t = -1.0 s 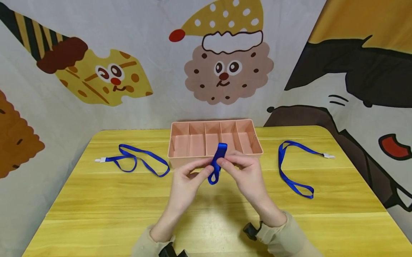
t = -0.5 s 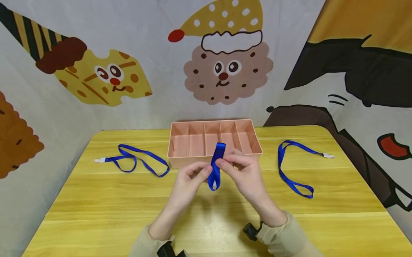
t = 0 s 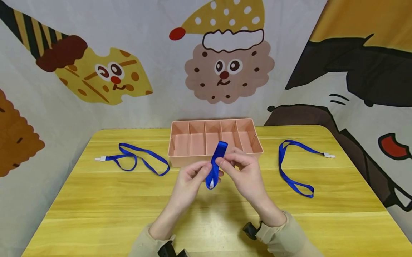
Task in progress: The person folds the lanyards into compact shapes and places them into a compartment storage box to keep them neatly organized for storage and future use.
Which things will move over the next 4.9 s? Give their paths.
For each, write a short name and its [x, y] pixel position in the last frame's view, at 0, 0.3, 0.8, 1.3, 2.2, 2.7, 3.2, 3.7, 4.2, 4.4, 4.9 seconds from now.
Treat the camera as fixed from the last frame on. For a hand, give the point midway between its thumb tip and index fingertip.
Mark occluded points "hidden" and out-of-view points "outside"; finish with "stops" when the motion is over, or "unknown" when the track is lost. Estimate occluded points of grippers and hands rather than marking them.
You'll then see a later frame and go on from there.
blue lanyard with white clip: [216, 165] [216, 164] [218, 163] [217, 166] [217, 166] [218, 165] [222, 173] [219, 168] [219, 166] stops
left hand: [216, 166] [219, 168] [218, 169] [216, 168] [221, 171] [220, 171] [225, 178] [221, 174] [220, 172] [220, 170] [217, 168]
right hand: [219, 162] [219, 162] [222, 158] [222, 160] [220, 161] [221, 159] [231, 164] [227, 156] [226, 153] [223, 155] [219, 161]

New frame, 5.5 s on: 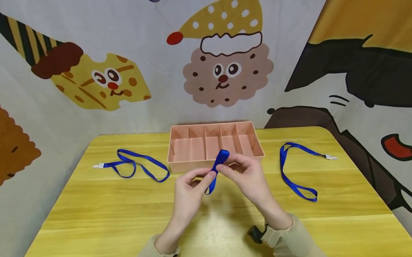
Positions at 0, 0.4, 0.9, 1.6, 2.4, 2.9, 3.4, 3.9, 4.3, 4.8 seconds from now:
blue lanyard with white clip: [216, 170] [217, 171] [216, 171] [215, 177] [214, 179] [213, 181] [214, 181] [212, 178] [209, 175] [212, 175]
right hand: [219, 166] [220, 166] [218, 166] [218, 168] [219, 169] [217, 172] [217, 173] [218, 165] [212, 172] [215, 172]

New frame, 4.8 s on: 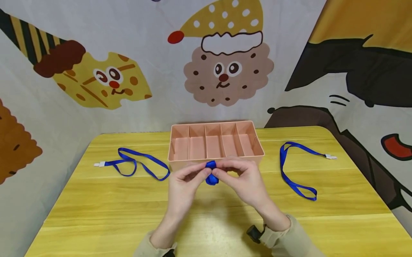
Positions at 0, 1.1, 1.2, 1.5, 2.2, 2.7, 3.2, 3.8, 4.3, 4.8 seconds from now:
blue lanyard with white clip: [212, 173] [213, 169] [213, 169] [214, 169] [215, 167] [217, 165] [217, 165] [208, 157] [191, 133] [180, 126]
left hand: [210, 168] [209, 168] [209, 168] [211, 167] [197, 157] [165, 148] [168, 153] stops
right hand: [215, 170] [215, 167] [216, 167] [217, 166] [219, 164] [221, 162] [222, 162] [211, 154] [191, 131] [180, 125]

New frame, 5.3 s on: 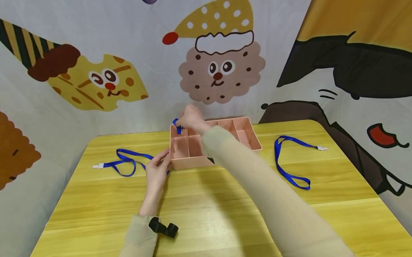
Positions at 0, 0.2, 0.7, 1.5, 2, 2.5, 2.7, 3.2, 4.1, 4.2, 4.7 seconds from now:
blue lanyard with white clip: [178, 126] [177, 128] [175, 136] [177, 144] [178, 149] stops
right hand: [181, 124] [178, 126] [175, 128] [178, 140] [176, 147] [176, 149] [176, 151] [176, 152] [177, 153] [177, 154] [174, 148]

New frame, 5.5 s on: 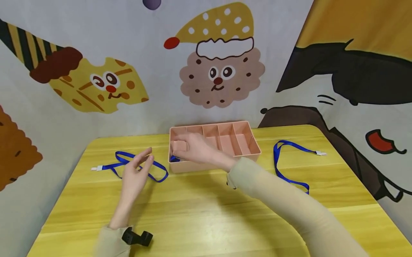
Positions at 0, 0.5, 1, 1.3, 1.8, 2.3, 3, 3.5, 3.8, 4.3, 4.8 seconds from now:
blue lanyard with white clip: [129, 161] [129, 161] [129, 161] [134, 165] [136, 177] [152, 188] [194, 187] [208, 182] [209, 181] [209, 181] [212, 177]
left hand: [153, 153] [122, 163] [117, 167] [115, 170] [114, 179] [121, 191] [144, 191] [162, 187] [163, 188] [180, 187] [173, 189]
right hand: [174, 146] [161, 176] [156, 187] [158, 187] [171, 189] [197, 196] [242, 193] [259, 183] [258, 175] [255, 176] [263, 167]

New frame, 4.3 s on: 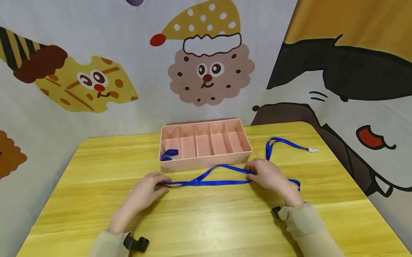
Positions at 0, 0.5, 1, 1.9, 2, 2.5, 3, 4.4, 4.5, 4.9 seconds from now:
blue lanyard with white clip: [200, 180] [202, 175] [204, 172] [206, 169] [206, 169] [206, 173] [208, 175] [224, 165] stops
left hand: [170, 186] [163, 189] [162, 188] [162, 186] [162, 186] [165, 188] [170, 190] [204, 175] [203, 175] [206, 178]
right hand: [247, 174] [254, 165] [255, 156] [259, 154] [259, 153] [257, 154] [260, 151] [277, 137] [277, 137] [278, 134]

